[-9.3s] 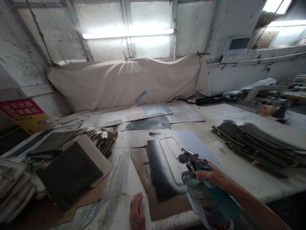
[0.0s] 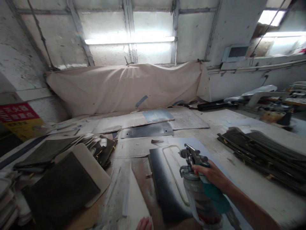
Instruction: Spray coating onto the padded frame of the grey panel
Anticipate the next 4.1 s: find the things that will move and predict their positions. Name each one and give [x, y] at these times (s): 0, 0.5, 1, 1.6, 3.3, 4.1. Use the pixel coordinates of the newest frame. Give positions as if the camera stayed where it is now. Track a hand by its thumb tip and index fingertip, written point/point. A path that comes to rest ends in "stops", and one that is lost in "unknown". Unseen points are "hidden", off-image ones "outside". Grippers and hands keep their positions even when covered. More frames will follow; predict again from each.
metal spray gun with cup: [198, 179] [198, 183] [210, 196] [231, 220] hidden [225, 220]
right hand: [194, 165]/[199, 174] [193, 169]/[198, 177] [204, 181]/[211, 189] [225, 204]/[232, 211] unknown

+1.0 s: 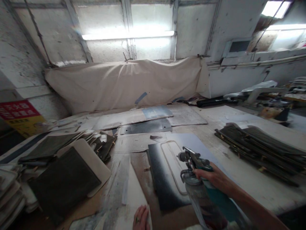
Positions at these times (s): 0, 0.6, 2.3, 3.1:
metal spray gun with cup: [199, 183] [216, 203] hidden [211, 203]
right hand: [195, 170]/[201, 177] [212, 189]/[218, 195] unknown

